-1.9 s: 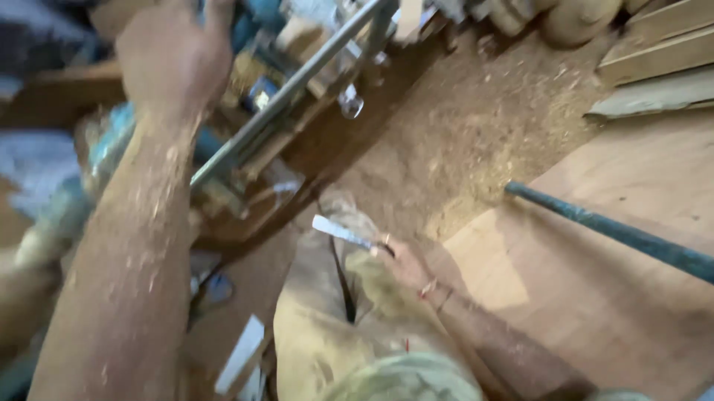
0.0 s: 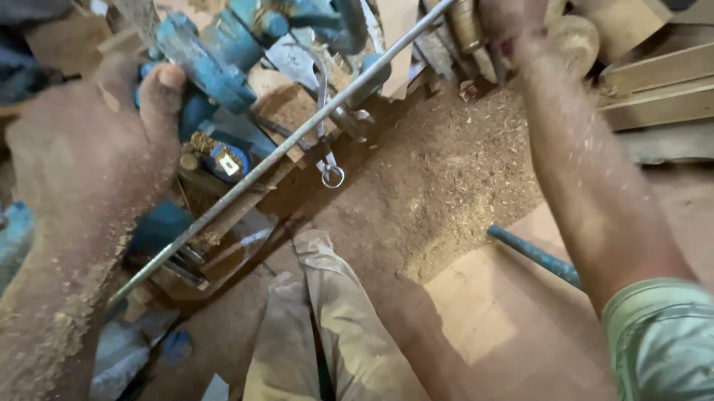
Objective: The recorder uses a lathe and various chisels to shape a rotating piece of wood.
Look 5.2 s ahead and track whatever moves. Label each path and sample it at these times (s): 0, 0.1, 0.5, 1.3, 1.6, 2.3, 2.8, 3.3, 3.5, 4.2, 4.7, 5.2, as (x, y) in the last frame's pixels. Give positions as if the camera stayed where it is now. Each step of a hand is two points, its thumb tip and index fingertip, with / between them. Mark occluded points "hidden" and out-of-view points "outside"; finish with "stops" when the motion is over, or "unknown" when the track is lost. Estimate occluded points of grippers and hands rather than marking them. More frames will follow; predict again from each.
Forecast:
wide dark steel chisel: hidden hidden hidden (426, 243) outside outside outside outside outside outside outside outside
left hand: (174, 69)/(134, 71) (181, 64)/(137, 70) (181, 63)/(146, 55) (140, 187)/(113, 153) outside/(204, 386) outside outside outside outside outside outside outside

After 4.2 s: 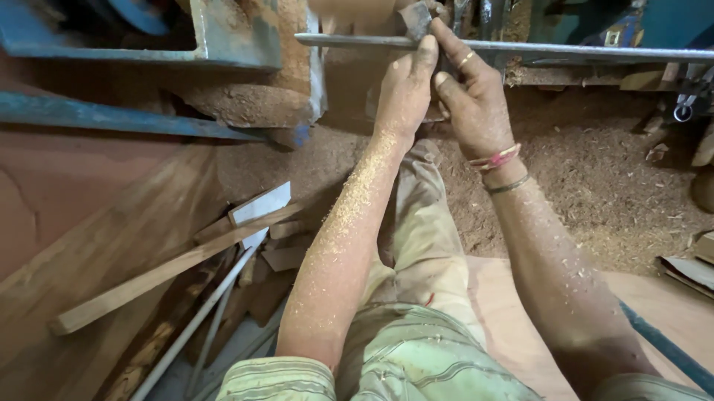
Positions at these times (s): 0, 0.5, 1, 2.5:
left hand: (425, 39)/(447, 64) (424, 47)/(432, 64) (419, 50)/(428, 64) (430, 47)/(443, 52)
right hand: (434, 82)/(434, 25) (424, 86)/(436, 32) (416, 87)/(438, 34) (443, 77)/(449, 31)

